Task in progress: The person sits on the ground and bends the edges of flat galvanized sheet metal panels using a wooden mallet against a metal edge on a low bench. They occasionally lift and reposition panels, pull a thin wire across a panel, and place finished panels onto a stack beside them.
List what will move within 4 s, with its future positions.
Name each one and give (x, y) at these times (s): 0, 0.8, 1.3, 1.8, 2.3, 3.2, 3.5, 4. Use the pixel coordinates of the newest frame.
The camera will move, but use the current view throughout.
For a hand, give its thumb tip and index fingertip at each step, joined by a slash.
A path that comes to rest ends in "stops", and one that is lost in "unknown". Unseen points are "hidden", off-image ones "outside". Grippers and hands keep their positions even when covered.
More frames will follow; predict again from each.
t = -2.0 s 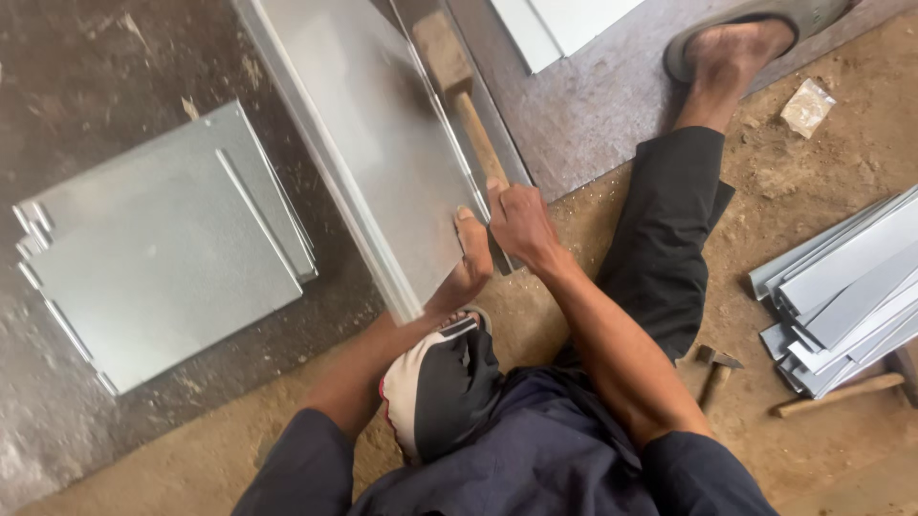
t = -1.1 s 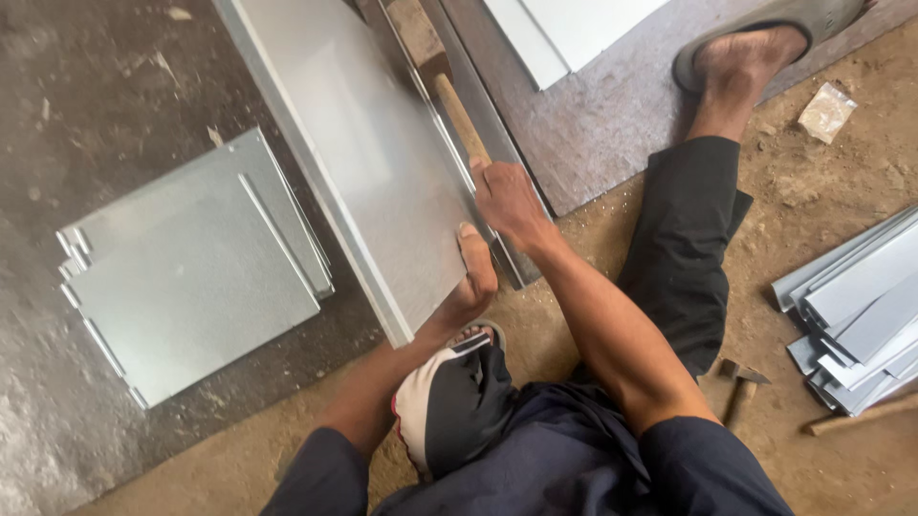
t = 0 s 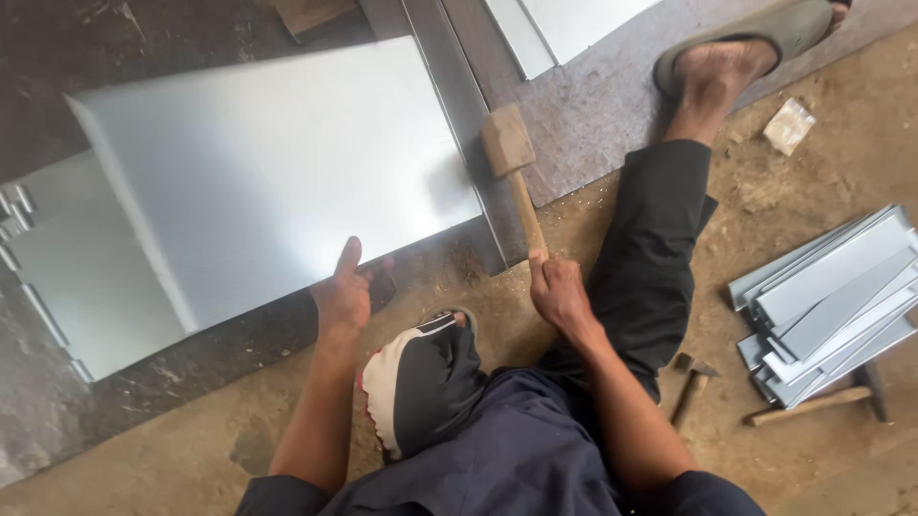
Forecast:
galvanized sheet metal panel: (280, 179) (300, 175) (300, 175) (300, 175) (300, 175) (283, 151) (142, 37) (328, 133)
wooden mallet: (518, 179) (387, 28) (419, 66) (484, 176) (503, 242) (534, 248) (512, 264) (530, 273)
thin metal wire: (442, 107) (399, 95) (399, 95) (399, 95) (399, 95) (297, 81) (245, 60) (104, 3)
left hand: (354, 244)/(356, 242) (441, 159)/(387, 55) (440, 156)/(383, 49) (445, 166)/(399, 82) (441, 166)/(393, 78) (299, 206)/(316, 191) (239, 183)/(235, 130) (226, 172)/(197, 155)
right hand: (532, 250)/(540, 279) (474, 138)/(489, 171) (492, 165)/(512, 202) (530, 257)/(543, 285) (546, 309)/(561, 338) (540, 247)/(556, 255) (512, 209)/(532, 218) (496, 191)/(525, 198)

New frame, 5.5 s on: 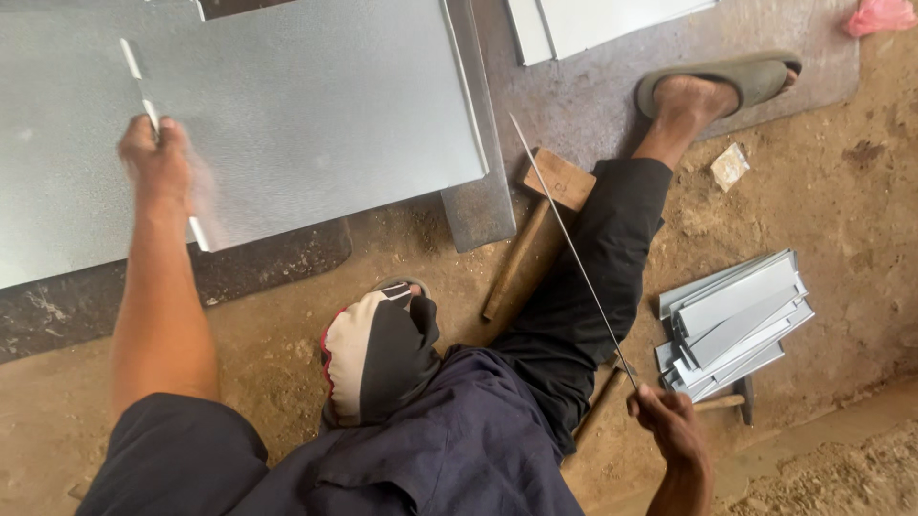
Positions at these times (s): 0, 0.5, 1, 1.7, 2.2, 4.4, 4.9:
wooden mallet: (542, 211) (542, 211) (542, 211) (542, 211) (542, 211) (498, 204) (508, 198)
thin metal wire: (577, 258) (496, 226) (433, 115) (456, 92) (466, 147) (457, 72) (457, 72)
left hand: (165, 117)/(162, 117) (446, 219)/(458, 187) (427, 58)/(419, 26) (461, 112)/(458, 41) (456, 129)/(460, 95) stops
right hand: (641, 385)/(638, 416) (590, 246)/(615, 267) (436, 259)/(443, 269) (473, 251)/(470, 280) (523, 242)/(520, 258) (504, 267)/(507, 288) (513, 270)/(506, 306)

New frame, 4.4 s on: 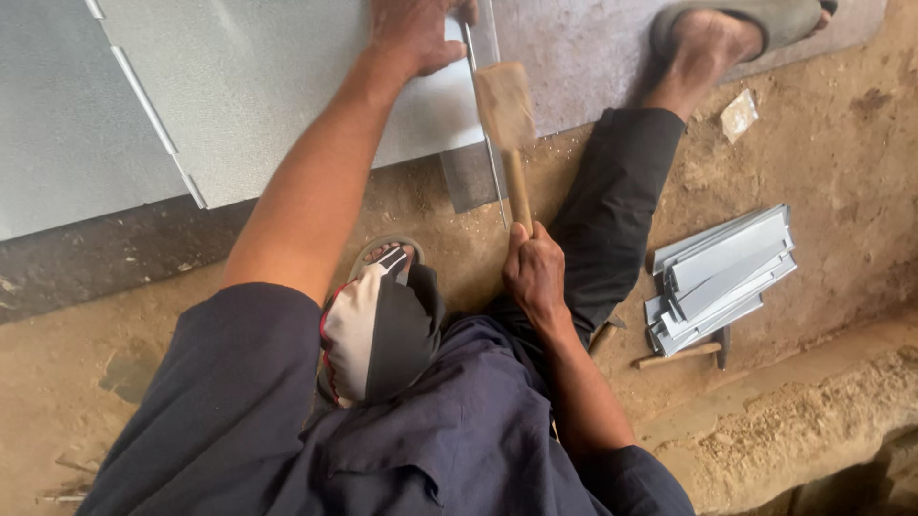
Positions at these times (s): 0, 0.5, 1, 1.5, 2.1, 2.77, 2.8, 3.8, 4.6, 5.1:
wooden mallet: (512, 155) (523, 147) (507, 155) (556, 9) outside outside outside outside (511, 7) (522, 90)
left hand: (461, 53)/(467, 22) (463, 55)/(468, 25) (468, 55)/(469, 21) (486, 68)/(461, 22) (483, 54)/(461, 8) (485, 59)/(464, 30) (486, 58)/(465, 30) (481, 56)/(466, 32) (463, 90)/outside (455, 94)/outside
right hand: (516, 225)/(517, 247) (523, 227)/(514, 265) (513, 228)/(517, 251) (537, 137)/(527, 161) (503, 13)/(502, 40) (516, 88)/(516, 121) (520, 85)/(517, 116) (518, 23)/(505, 83) (513, 131)/(517, 164) (524, 184)/(523, 203)

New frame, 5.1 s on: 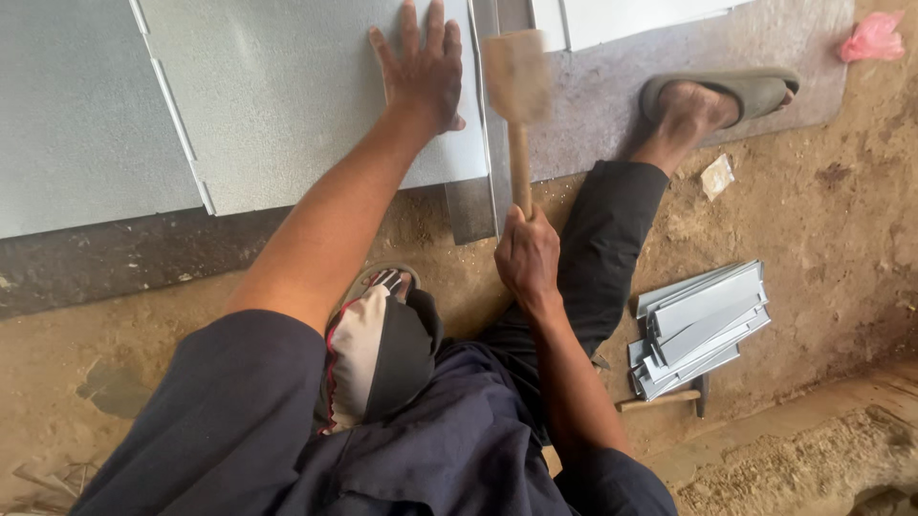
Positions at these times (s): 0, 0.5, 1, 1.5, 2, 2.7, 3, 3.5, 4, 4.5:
galvanized sheet metal panel: (318, 79) (318, 79) (318, 79) (318, 79) (318, 79) (318, 79) (318, 79) (318, 79) (318, 79) (297, 100)
wooden mallet: (518, 126) (505, 152) (504, 76) (553, 55) (562, 102) (499, 19) (514, 75) (520, 154) (509, 194) (484, 207)
left hand: (460, 128)/(448, 20) (458, 126)/(449, 22) (460, 120)/(447, 9) (462, 117)/(444, 2) (460, 123)/(443, 5) (457, 124)/(443, 10) (460, 124)/(442, 8) (461, 140)/(443, 20) (463, 150)/(449, 58) (300, 226)/(322, 222)
right hand: (515, 205)/(514, 224) (508, 228)/(512, 244) (505, 168)/(509, 201) (540, 139)/(513, 175) (531, 172)/(521, 203) (504, 117)/(505, 154) (511, 175)/(513, 211) (515, 241)/(513, 266) (512, 272)/(514, 296) (492, 285)/(496, 309)

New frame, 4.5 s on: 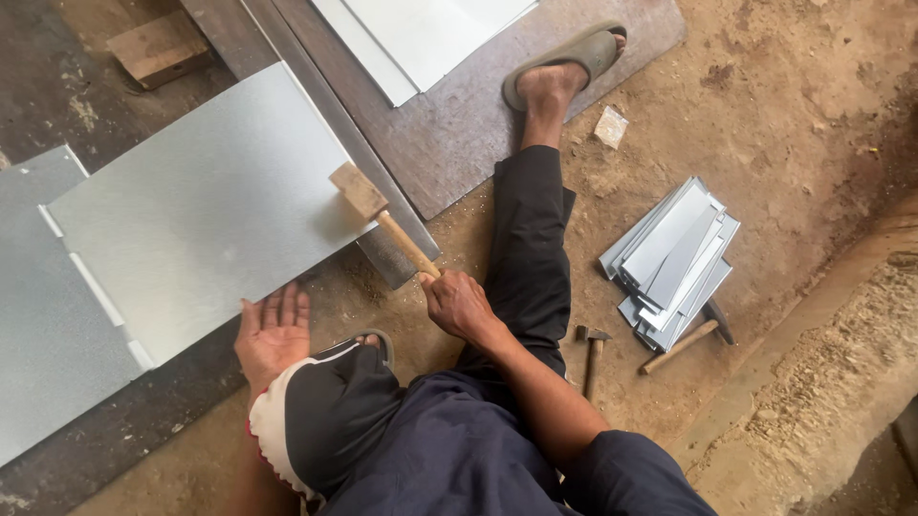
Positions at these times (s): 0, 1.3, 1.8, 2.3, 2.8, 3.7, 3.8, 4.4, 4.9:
galvanized sheet metal panel: (212, 212) (286, 158) (265, 170) (244, 167) (252, 153) (236, 135) (232, 130) (149, 212) (215, 200)
wooden mallet: (384, 219) (414, 237) (411, 242) (388, 192) (358, 136) (308, 83) (307, 58) (387, 168) (390, 170)
thin metal wire: (323, 122) (340, 168) (332, 157) (324, 133) (315, 116) (296, 83) (290, 71) (325, 99) (311, 111)
left hand: (240, 303)/(261, 294) (339, 210)/(332, 199) (336, 208)/(328, 202) (336, 208)/(331, 205) (329, 205)/(328, 200) (336, 195)/(336, 193) (326, 192)/(324, 188) (229, 265)/(225, 262) (324, 214)/(296, 181)
right hand: (423, 279)/(441, 300) (438, 297)/(442, 310) (434, 297)/(437, 306) (413, 252)/(415, 263) (387, 210)/(391, 231) (347, 157)/(365, 185) (351, 150)/(364, 178) (420, 231)/(435, 258) (419, 229)/(438, 258)

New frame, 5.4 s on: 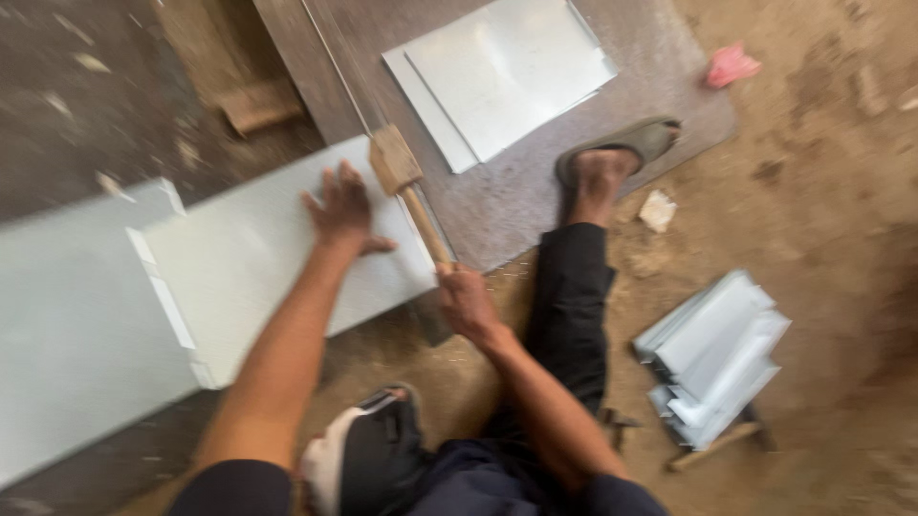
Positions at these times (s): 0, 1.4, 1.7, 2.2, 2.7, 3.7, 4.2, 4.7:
galvanized sheet metal panel: (284, 258) (284, 258) (284, 258) (284, 258) (284, 258) (315, 217) (324, 222) (217, 225)
wooden mallet: (410, 196) (424, 201) (443, 232) (466, 280) (502, 281) (490, 292) stops
thin metal wire: (366, 132) (366, 132) (366, 132) (366, 132) (366, 132) (540, 321) (435, 361) (366, 349)
left hand: (396, 253)/(353, 170) (391, 247)/(349, 163) (391, 253)/(351, 168) (390, 256)/(357, 180) (420, 333)/(414, 323) (249, 273)/(235, 264) (316, 334)/(326, 332) (174, 312)/(146, 287)
right hand: (439, 268)/(449, 290) (456, 270)/(466, 301) (470, 308)/(479, 332) (484, 350)/(492, 375) (504, 331)/(513, 346) (476, 296)/(487, 296) (462, 332)/(484, 337) (689, 397)/(685, 378)

